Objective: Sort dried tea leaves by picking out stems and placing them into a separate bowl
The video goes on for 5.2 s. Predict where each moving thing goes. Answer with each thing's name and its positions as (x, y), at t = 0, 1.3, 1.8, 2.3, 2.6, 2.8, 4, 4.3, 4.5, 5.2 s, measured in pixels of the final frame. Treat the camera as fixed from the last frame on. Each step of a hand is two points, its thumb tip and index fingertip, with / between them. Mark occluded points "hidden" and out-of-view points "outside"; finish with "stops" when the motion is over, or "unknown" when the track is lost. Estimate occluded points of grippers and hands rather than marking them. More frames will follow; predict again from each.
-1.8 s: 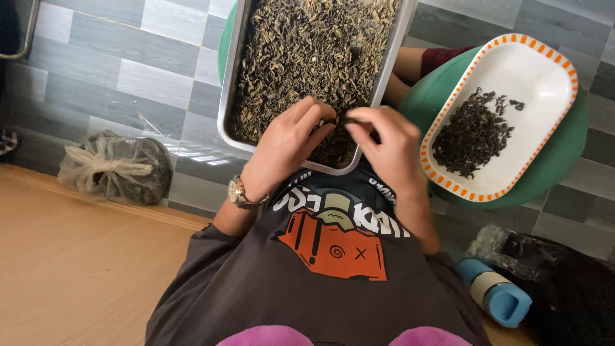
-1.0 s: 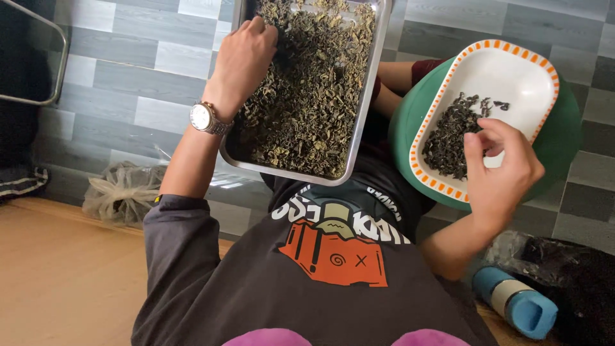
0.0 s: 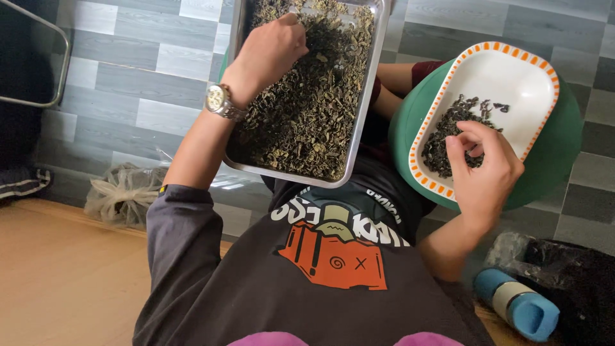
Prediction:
small dark dried tea piece: hidden hidden hidden hidden hidden (307, 46) (368, 149) (367, 151) (363, 150) (335, 152)
left hand: (307, 44)/(296, 47) (306, 52)/(308, 47) (304, 51)/(303, 48) (303, 52)/(307, 47) (300, 51)/(303, 48) (301, 47)/(301, 45) (365, 152)/(364, 146) (363, 154)/(362, 148) (362, 154)/(360, 148) (339, 159)/(330, 149)
right hand: (456, 133)/(460, 127) (449, 134)/(454, 126) (444, 136)/(449, 128) (442, 137)/(447, 129) (438, 137)/(443, 130) (433, 137)/(439, 131) (370, 146)/(368, 141) (368, 148)/(366, 147) (369, 148)/(364, 146) (343, 148)/(340, 153)

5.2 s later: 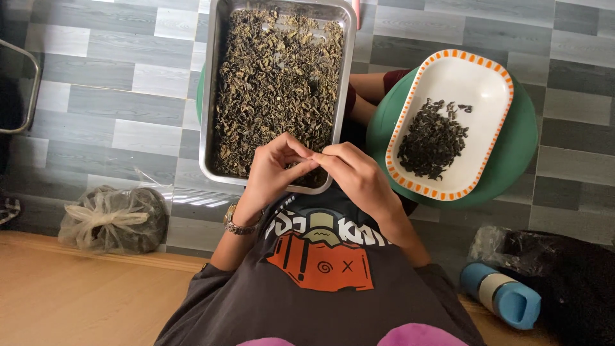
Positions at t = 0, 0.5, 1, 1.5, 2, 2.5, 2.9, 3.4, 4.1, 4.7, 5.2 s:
small dark dried tea piece: (313, 159) (302, 165) hidden hidden hidden hidden hidden hidden hidden hidden hidden
left hand: (318, 165)/(309, 156) (305, 171)/(296, 163) (308, 160)/(301, 158) (293, 156)/(281, 140) (288, 155)/(284, 139) (283, 152)/(283, 144) (283, 168)/(266, 143) (282, 159)/(271, 133) (281, 148)/(272, 127) (281, 148)/(274, 129) (280, 147)/(273, 133)
right hand: (319, 153)/(317, 159) (307, 158)/(305, 166) (352, 147)/(348, 149) (466, 133)/(461, 129) (448, 134)/(451, 141) (304, 162)/(305, 144) (299, 164)/(293, 131) (293, 156)/(288, 130) (289, 151)/(287, 131) (288, 146)/(286, 133) (287, 145)/(282, 132)

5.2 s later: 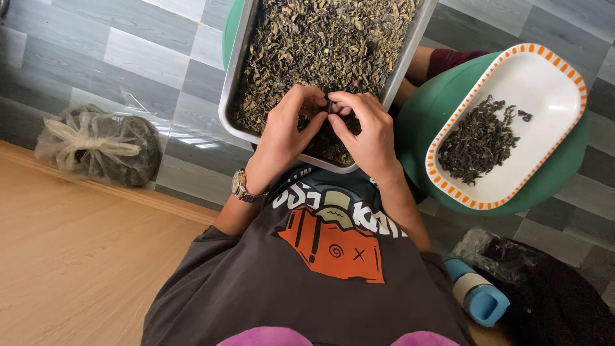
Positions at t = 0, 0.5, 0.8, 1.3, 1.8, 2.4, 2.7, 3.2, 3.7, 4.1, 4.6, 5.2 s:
small dark dried tea piece: (329, 106) (328, 106) (329, 110) (332, 112) (337, 111) (406, 114) (522, 132) (531, 132) hidden hidden hidden hidden
small dark dried tea piece: hidden hidden hidden hidden hidden hidden hidden hidden hidden hidden (337, 109) (348, 116)
left hand: (323, 112)/(322, 93) (323, 112)/(322, 97) (327, 115)/(326, 100) (330, 121)/(335, 108) (328, 115)/(331, 112) (319, 110)/(318, 106) (323, 108)/(317, 91) (319, 100)/(327, 82) (322, 101)/(328, 94) (323, 101)/(324, 95) (334, 110)/(326, 103) (344, 119)/(340, 107)
right hand: (331, 110)/(331, 94) (333, 111)/(335, 94) (331, 112)/(334, 96) (332, 113)/(335, 99) (339, 111)/(342, 99) (406, 113)/(415, 105) (519, 131)/(535, 125) (529, 137)/(540, 126) (507, 132)/(511, 124) (479, 129)/(483, 123) (357, 131)/(364, 117) (350, 117)/(353, 114)

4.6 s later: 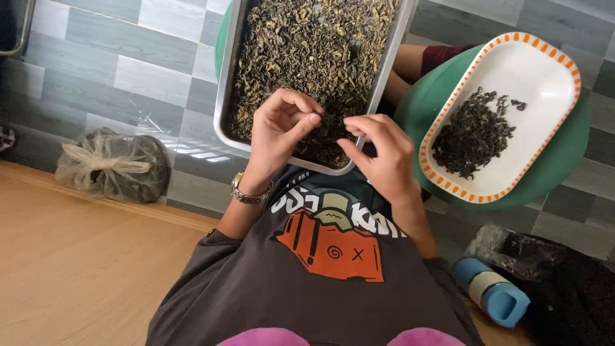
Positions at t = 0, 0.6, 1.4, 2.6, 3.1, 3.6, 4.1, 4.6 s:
small dark dried tea piece: (321, 114) (332, 120) (332, 122) (325, 116) (326, 117) (349, 121) hidden hidden
left hand: (318, 116)/(309, 110) (329, 123)/(325, 112) (332, 125)/(326, 117) (327, 122)/(316, 112) (327, 122)/(312, 115) (326, 117)/(324, 116) (319, 118)/(324, 112) (320, 148)/(341, 109)
right hand: (342, 134)/(347, 120) (333, 121)/(335, 118) (333, 119)/(335, 121) (332, 121)/(326, 116) (331, 121)/(327, 115) (359, 120)/(355, 117) (535, 141)/(535, 135) (338, 150)/(334, 141)

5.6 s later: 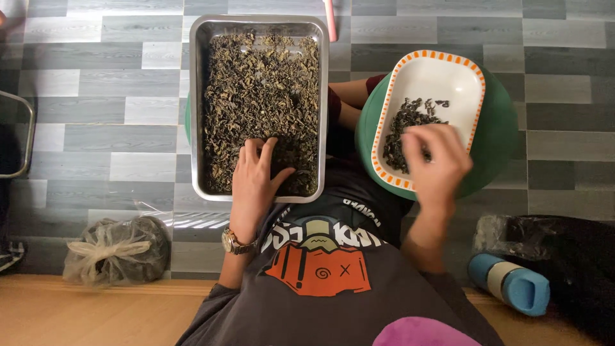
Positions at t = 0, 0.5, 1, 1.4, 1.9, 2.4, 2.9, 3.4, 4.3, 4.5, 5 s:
left hand: (292, 170)/(274, 142) (281, 166)/(281, 151) (273, 164)/(272, 157) (270, 158)/(270, 149) (264, 158)/(269, 146) (265, 156)/(253, 141) (270, 161)/(265, 138) (269, 160)/(266, 140) (268, 158)/(267, 147) (270, 157)/(267, 149) (269, 160)/(270, 153)
right hand: (406, 130)/(406, 132) (389, 141)/(392, 134) (288, 166)/(288, 144) (283, 162)/(278, 144) (281, 160)/(276, 151) (278, 158)/(268, 142) (278, 159)/(270, 136) (279, 158)/(269, 143) (278, 156)/(274, 149) (278, 157)/(274, 149) (277, 154)/(278, 156)

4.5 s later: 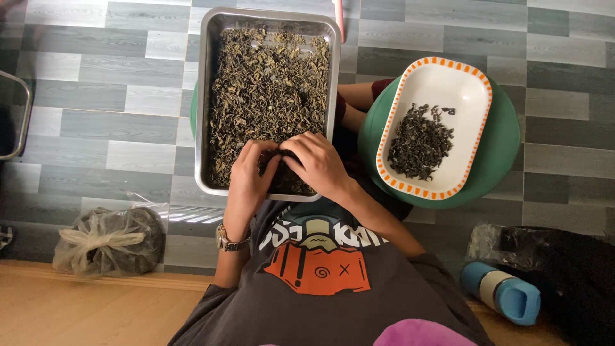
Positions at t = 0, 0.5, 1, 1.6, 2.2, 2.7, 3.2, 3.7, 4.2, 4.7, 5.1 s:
left hand: (277, 155)/(275, 147) (275, 158)/(277, 151) (280, 151)/(280, 146) (284, 158)/(282, 151) (285, 158)/(280, 153) (280, 154)/(278, 153) (287, 168)/(276, 152) (281, 162)/(277, 156) stops
right hand: (284, 156)/(281, 148) (284, 153)/(285, 154) (286, 154)/(287, 147) (288, 154)/(291, 152) (289, 151)/(289, 153) (286, 151)/(289, 155) (287, 149)/(292, 155) (282, 165)/(284, 153) (285, 159)/(287, 158) (284, 158)/(286, 159) (282, 160)/(282, 158)

